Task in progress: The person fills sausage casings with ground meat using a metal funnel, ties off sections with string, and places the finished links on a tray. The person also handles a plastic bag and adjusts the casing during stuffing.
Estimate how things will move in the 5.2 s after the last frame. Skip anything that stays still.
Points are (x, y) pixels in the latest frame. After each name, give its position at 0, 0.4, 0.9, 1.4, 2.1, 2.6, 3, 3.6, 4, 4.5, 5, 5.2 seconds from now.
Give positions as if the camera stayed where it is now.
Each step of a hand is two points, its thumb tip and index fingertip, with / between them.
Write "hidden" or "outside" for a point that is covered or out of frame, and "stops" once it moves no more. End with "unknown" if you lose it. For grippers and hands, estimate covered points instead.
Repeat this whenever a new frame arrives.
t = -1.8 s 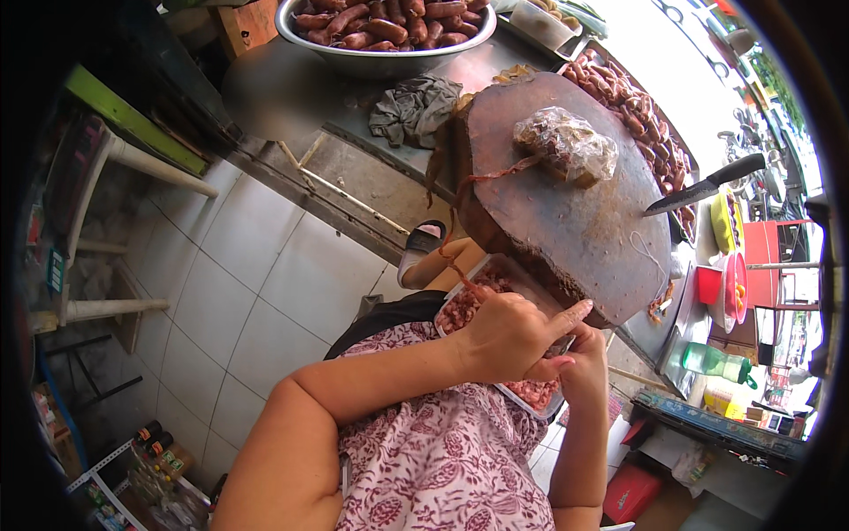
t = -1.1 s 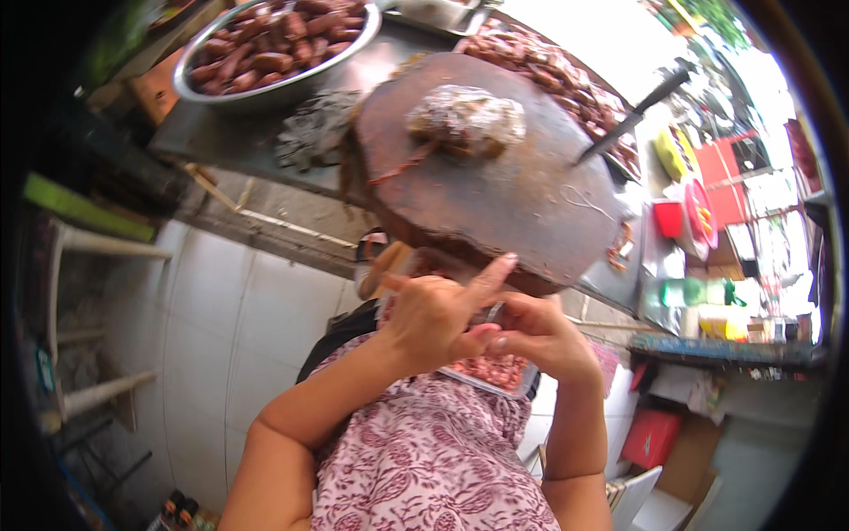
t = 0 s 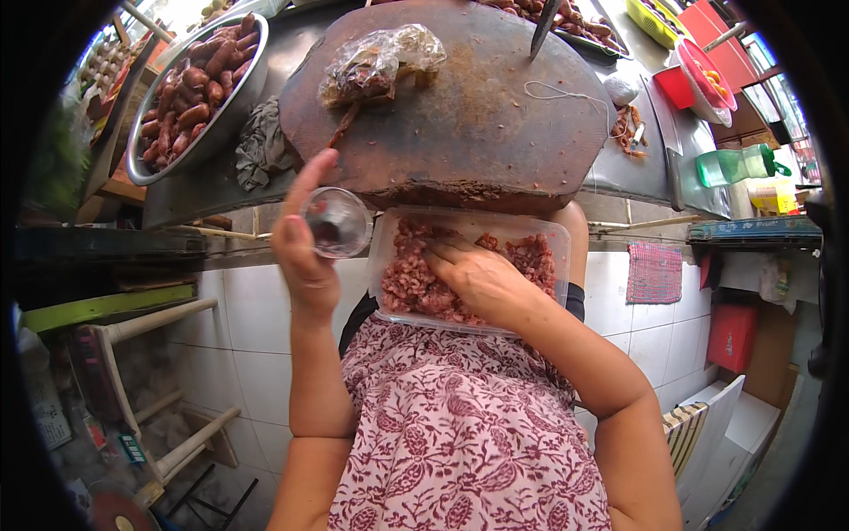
metal funnel: (334, 223) (412, 238) (426, 238) (409, 232) (426, 259) (432, 263) (447, 270) (445, 264) (452, 260) (478, 263) (500, 262) (499, 263)
stuffed sausage casing: (341, 229) (336, 212) (341, 254) (335, 258) (334, 253) (336, 256) (341, 255) (340, 256) (341, 253) (346, 255) (356, 253) (357, 253)
handful of ground meat: hidden (477, 276) (441, 239) (420, 230) (449, 253) (456, 258) (471, 262) hidden hidden hidden hidden hidden
left hand: (281, 212)/(324, 157) (396, 216)/(407, 179) (433, 265)/(410, 169) (435, 259)/(387, 166) (455, 287)/(438, 183) (464, 274)/(447, 184) (480, 280)/(459, 198) (449, 271)/(441, 186) (457, 270)/(445, 192) (506, 286)/(478, 192) (527, 287)/(492, 184) (525, 289)/(489, 181)
right hand: (455, 278)/(426, 255) (487, 285)/(473, 275) (462, 258)/(450, 213) (462, 298)/(441, 245) (456, 272)/(447, 266) (468, 280)/(442, 269) (461, 275)/(441, 250) (460, 284)/(448, 277) (446, 269)/(429, 253) (481, 278)/(473, 262) (490, 264)/(487, 253) (507, 263)/(493, 256)

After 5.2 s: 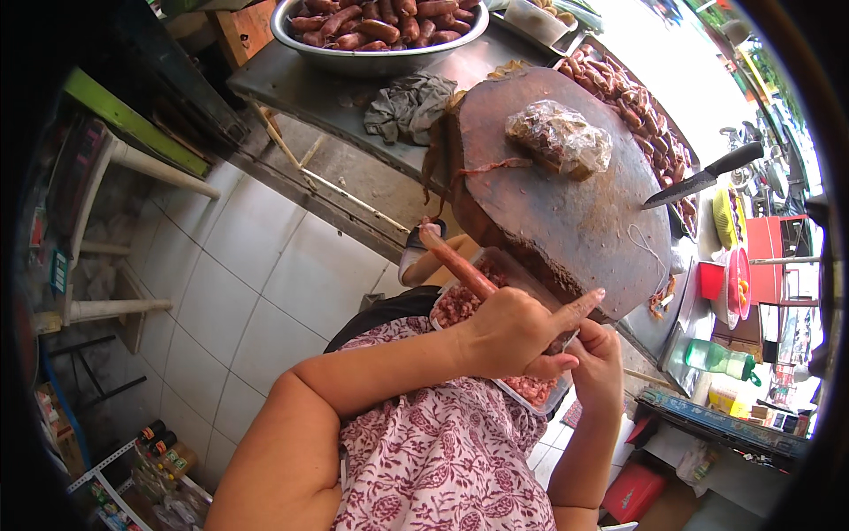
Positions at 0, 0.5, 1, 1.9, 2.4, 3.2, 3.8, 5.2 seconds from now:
metal funnel: (562, 341) (562, 335) (562, 331) (558, 314) (428, 83) (678, 60) (734, 86) hidden
stuffed sausage casing: (455, 263) (453, 261) (446, 257) (465, 246) (488, 205) (609, 204) (621, 236) (727, 179)
left hand: (572, 369)/(590, 282) (574, 362)/(587, 280) (574, 361)/(586, 281) (568, 318)/(569, 246) (409, 9)/(511, 46) (693, 3)/(714, 75) (711, 15)/(764, 120) unknown
right hand: (555, 343)/(549, 332) (547, 357)/(544, 343) (555, 338)/(547, 330) (553, 314)/(559, 320) (523, 342)/(517, 338) (599, 156)/(592, 138) (630, 165)/(612, 168) (701, 195)/(709, 167)

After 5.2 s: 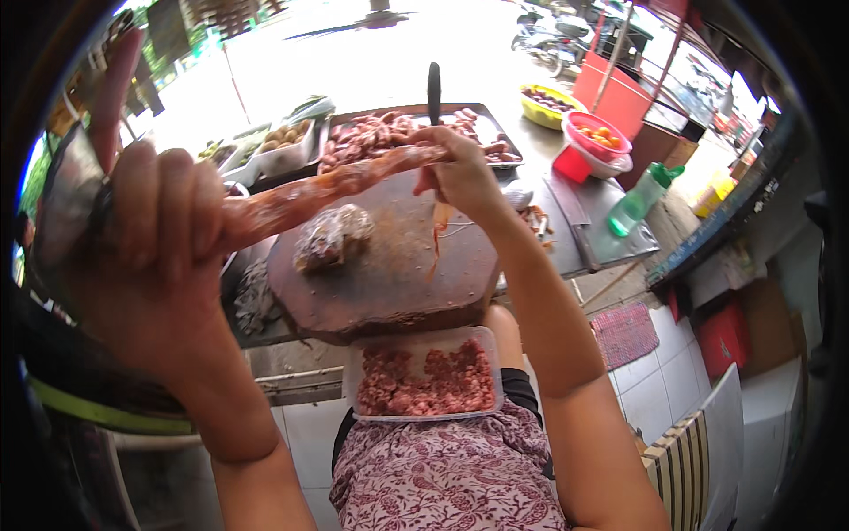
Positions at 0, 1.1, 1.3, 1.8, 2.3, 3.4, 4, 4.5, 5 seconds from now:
metal funnel: (73, 199) (48, 256) (90, 243) (373, 304) (377, 297) (383, 309) (369, 303) (388, 313) (389, 308)
stuffed sausage casing: (338, 183) (287, 225) (282, 283) (321, 275) (324, 273) (319, 274) (317, 275) (321, 271) (312, 280)
handful of ground meat: hidden hidden hidden hidden (437, 383) (435, 346) (367, 288) (388, 312) (392, 305)
left hand: (66, 194)/(152, 75) (42, 298)/(63, 305) (50, 260)/(147, 117) (383, 296)/(367, 257) (376, 279)/(367, 251) (370, 300)/(378, 261) (355, 295)/(347, 258) (354, 306)/(379, 259) (359, 301)/(376, 251)
right hand: (428, 161)/(410, 139) (434, 208)/(424, 201) (375, 210)/(368, 198) (441, 374)/(423, 370) (450, 397)/(434, 386) (447, 340)/(428, 332) (396, 323)/(370, 294) (402, 297)/(383, 284) (411, 297)/(385, 282)

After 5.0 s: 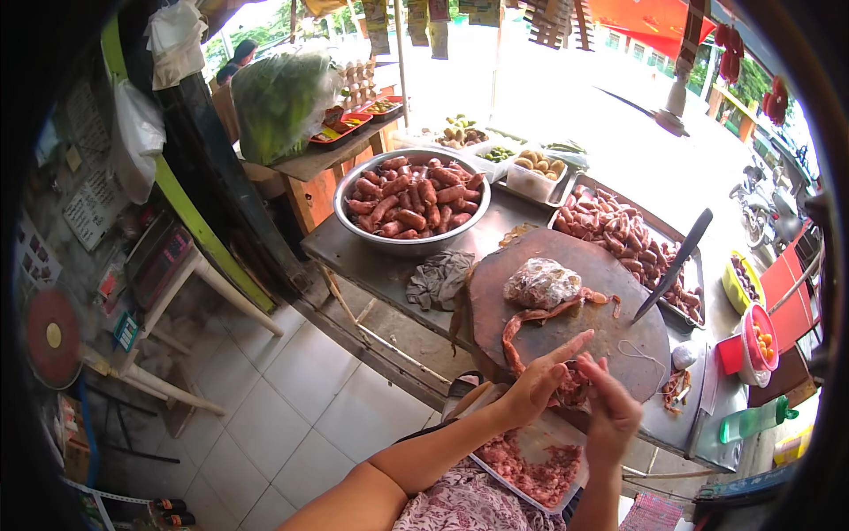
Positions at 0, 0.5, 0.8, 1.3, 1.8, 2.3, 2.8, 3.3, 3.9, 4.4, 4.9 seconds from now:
metal funnel: (568, 385) (554, 380) (558, 409) (551, 404) (568, 413) (562, 392) (581, 426) (579, 426) (569, 430) (557, 437) (575, 432)
stuffed sausage casing: (527, 317) (549, 312) (565, 318) (552, 317) (519, 321) (519, 322) (522, 321) (525, 321) (552, 323) (558, 328) (525, 326)
handful of ground meat: (570, 385) (557, 382) (549, 409) (545, 405) hidden hidden hidden hidden hidden hidden hidden
left hand: (561, 367)/(584, 332) (545, 352)/(566, 341) (560, 404)/(576, 367) (552, 400)/(574, 360) (570, 415)/(585, 355) (551, 375)/(565, 336) (577, 429)/(596, 363) (586, 428)/(602, 373) (573, 427)/(593, 385) (558, 429)/(584, 378) (579, 440)/(600, 384)
right hand: (587, 389)/(581, 365) (567, 427)/(567, 402) (560, 425)/(559, 421) (560, 415)/(554, 420) (571, 407)/(561, 414) (577, 421)/(570, 398) (576, 433)/(578, 417) (576, 430)/(571, 425) (561, 445)/(569, 434) (553, 446)/(553, 434) (561, 450)/(565, 431)

